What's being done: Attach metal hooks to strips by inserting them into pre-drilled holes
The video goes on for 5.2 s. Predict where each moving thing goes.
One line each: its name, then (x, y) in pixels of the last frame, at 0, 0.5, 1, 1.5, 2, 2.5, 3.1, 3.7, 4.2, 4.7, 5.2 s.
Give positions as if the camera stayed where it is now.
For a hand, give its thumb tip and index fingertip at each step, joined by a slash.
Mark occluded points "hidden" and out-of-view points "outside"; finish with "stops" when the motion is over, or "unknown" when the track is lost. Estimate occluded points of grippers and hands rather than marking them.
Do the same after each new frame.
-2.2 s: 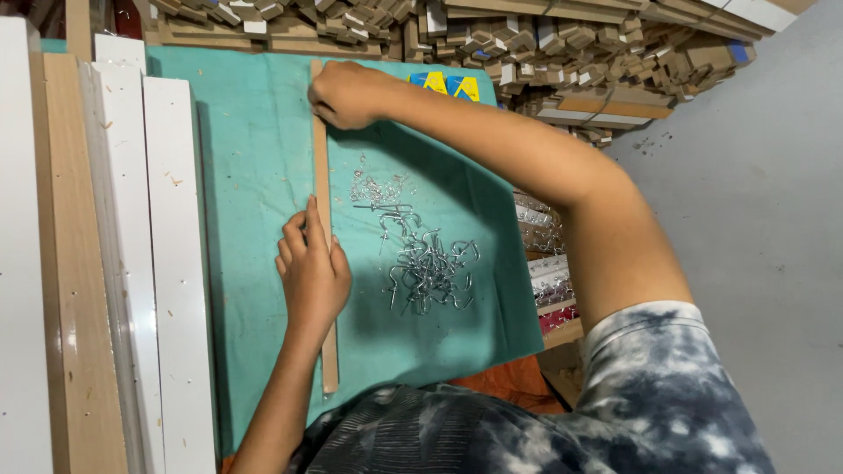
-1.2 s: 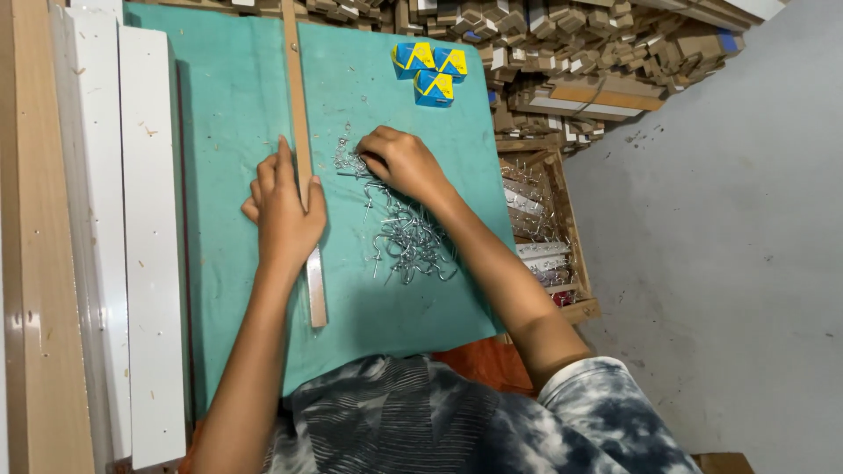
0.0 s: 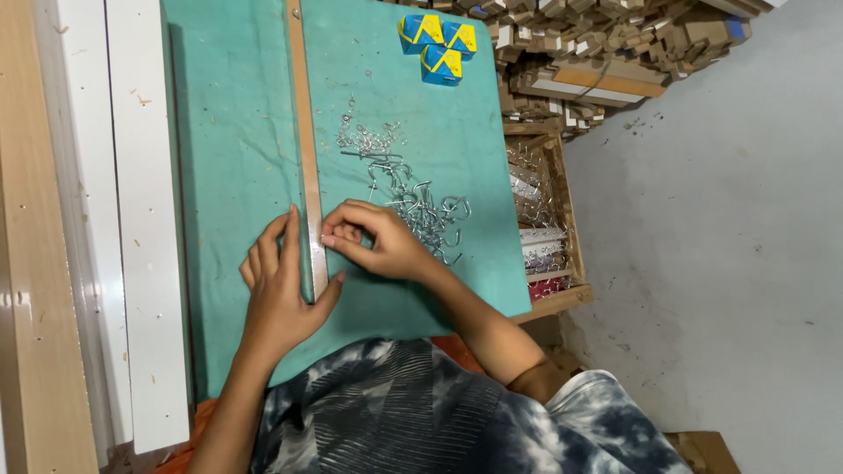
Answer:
small metal screw eye: (323, 241) (321, 246) (321, 253) (326, 266) (341, 297) (348, 257) (318, 247) stops
right hand: (324, 241)/(323, 236) (320, 248)/(323, 245) (319, 257)/(330, 257) (329, 265)/(322, 237) (341, 298)/(341, 290) (351, 261)/(351, 258) (319, 246)/(322, 243) (320, 256)/(328, 250) (311, 253)/(315, 252) (321, 262)/(319, 233) (315, 250)/(322, 253)

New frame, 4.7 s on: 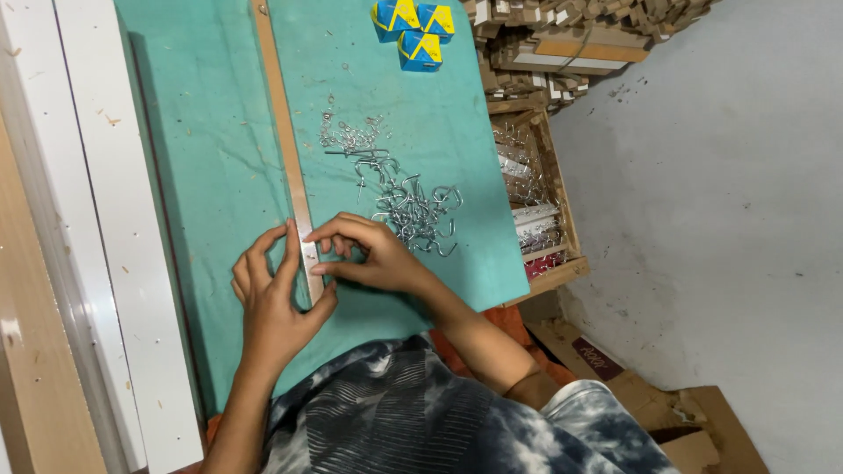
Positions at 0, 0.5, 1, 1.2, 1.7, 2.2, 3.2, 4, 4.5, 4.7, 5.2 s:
right hand: (315, 270)/(310, 242) (308, 259)/(316, 261) (319, 262)/(306, 254) (309, 259)/(315, 261) (315, 265)/(314, 248) (305, 261)/(321, 264) (310, 269)/(318, 261) (312, 261)/(300, 250) (301, 251)/(326, 254) (311, 260)/(312, 257) (307, 258)/(307, 254)

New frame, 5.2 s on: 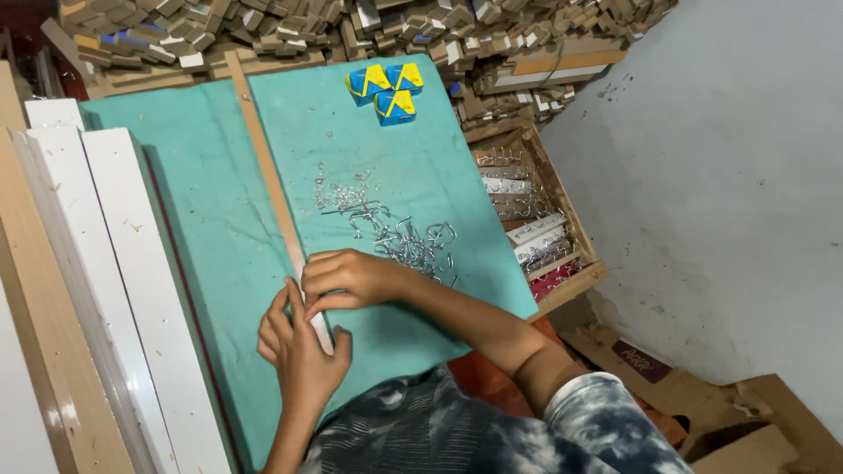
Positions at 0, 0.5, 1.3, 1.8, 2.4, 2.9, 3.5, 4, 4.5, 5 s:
long wooden strip with a gray face: (278, 204) (273, 171) (662, 187) (697, 203) (728, 228) (711, 206) (719, 212) (701, 191) (618, 156) (360, 171)
small metal screw eye: (245, 97) (242, 58) hidden hidden hidden hidden hidden hidden hidden hidden
small metal screw eye: (308, 312) (320, 309) (621, 267) (662, 254) (694, 255) (663, 247) (663, 257) (650, 231) (566, 232) (347, 290)
left hand: (338, 331)/(289, 282) (330, 337)/(293, 284) (571, 295)/(607, 241) (611, 276)/(650, 234) (623, 282)/(661, 249) (634, 269)/(662, 232) (646, 268)/(670, 239) (625, 253)/(664, 213) (548, 258)/(578, 207) (361, 314)/(342, 257)
right hand: (310, 314)/(311, 309) (321, 312)/(329, 303) (622, 268)/(622, 266) (659, 256)/(666, 251) (694, 258)/(688, 271) (658, 252)/(665, 258) (660, 260)/(656, 275) (662, 257)/(658, 256) (554, 257)/(555, 264) (397, 265)/(394, 247)

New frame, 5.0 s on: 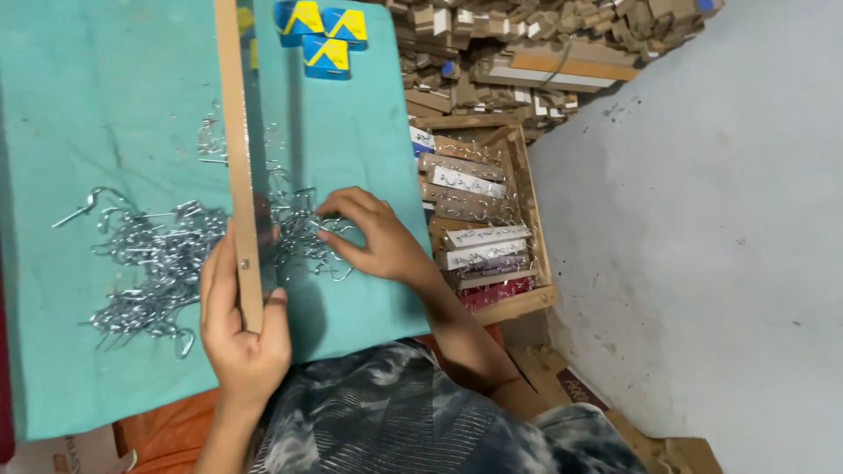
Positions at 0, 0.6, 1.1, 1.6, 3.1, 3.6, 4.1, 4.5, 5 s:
long wooden strip with a gray face: (241, 125) (36, 208) (62, 206) (80, 201) (105, 196) (101, 192) (112, 193) stops
small metal screw eye: (245, 263) (101, 346) (118, 343) (134, 335) (134, 321) (132, 317) hidden hidden hidden
pile of metal hooks: (155, 270) (241, 303) (287, 252) (160, 249) stops
silver metal hook: hidden hidden hidden hidden (190, 184) (133, 187) stops
left hand: (269, 289)/(232, 227) (155, 362)/(79, 312) (164, 359)/(96, 315) (178, 354)/(116, 313) (180, 337)/(131, 298) (175, 332)/(102, 286) (185, 334)/(121, 285) (184, 332)/(121, 284) (181, 332)/(129, 282)
right hand: (321, 234)/(317, 214) (233, 362)/(213, 300) (294, 267)/(296, 234) (300, 230)/(290, 224) (199, 187)/(201, 185) (143, 185)/(152, 182) (147, 187)/(160, 184) (148, 186)/(161, 187) (145, 183)/(156, 181)

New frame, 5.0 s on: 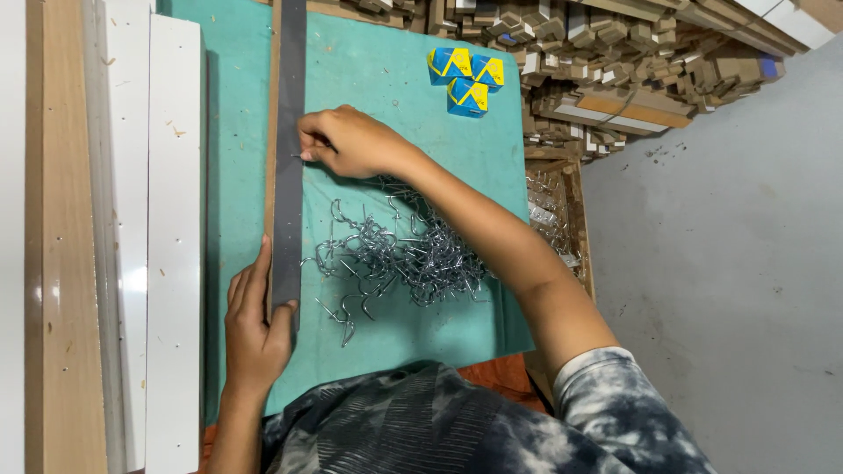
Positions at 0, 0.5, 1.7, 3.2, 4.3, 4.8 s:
left hand: (283, 303)/(266, 241) (290, 298)/(269, 239) (303, 297)/(268, 240) stops
right hand: (304, 152)/(316, 155) (302, 173)/(288, 137) (326, 240)/(315, 222) (320, 235)/(316, 229) (325, 233)/(318, 230) (315, 231)/(313, 231)

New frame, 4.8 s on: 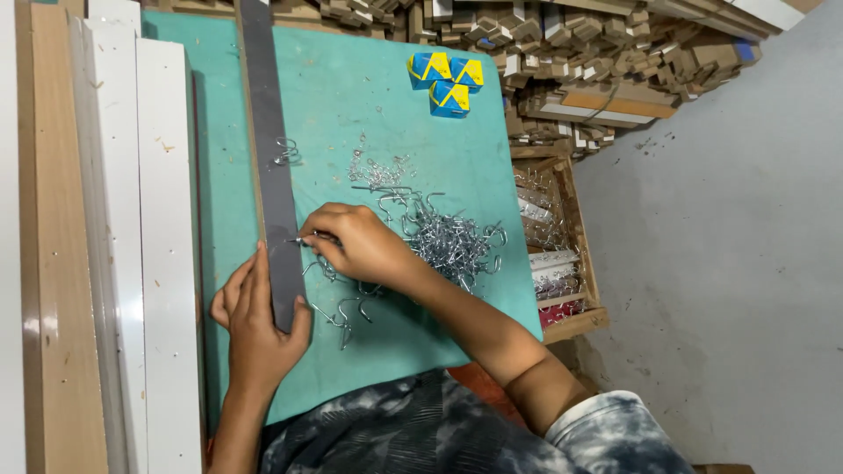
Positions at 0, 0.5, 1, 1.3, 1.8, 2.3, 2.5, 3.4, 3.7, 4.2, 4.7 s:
silver metal hook: hidden hidden hidden hidden (363, 212) (338, 244) (335, 264) (321, 299) stops
left hand: (301, 300)/(261, 244) (297, 298)/(260, 245) (293, 292)/(260, 241) (291, 296)/(259, 241) (299, 298)/(262, 244) (327, 319)/(262, 243) (324, 314)/(262, 243) (315, 310)/(263, 239) stops
right hand: (307, 238)/(305, 238) (313, 253)/(286, 246) (334, 244)/(337, 207) (334, 240)/(338, 226) (350, 223)/(355, 212) (332, 257)/(330, 244) (328, 272)/(321, 256) (323, 296)/(318, 292) stops

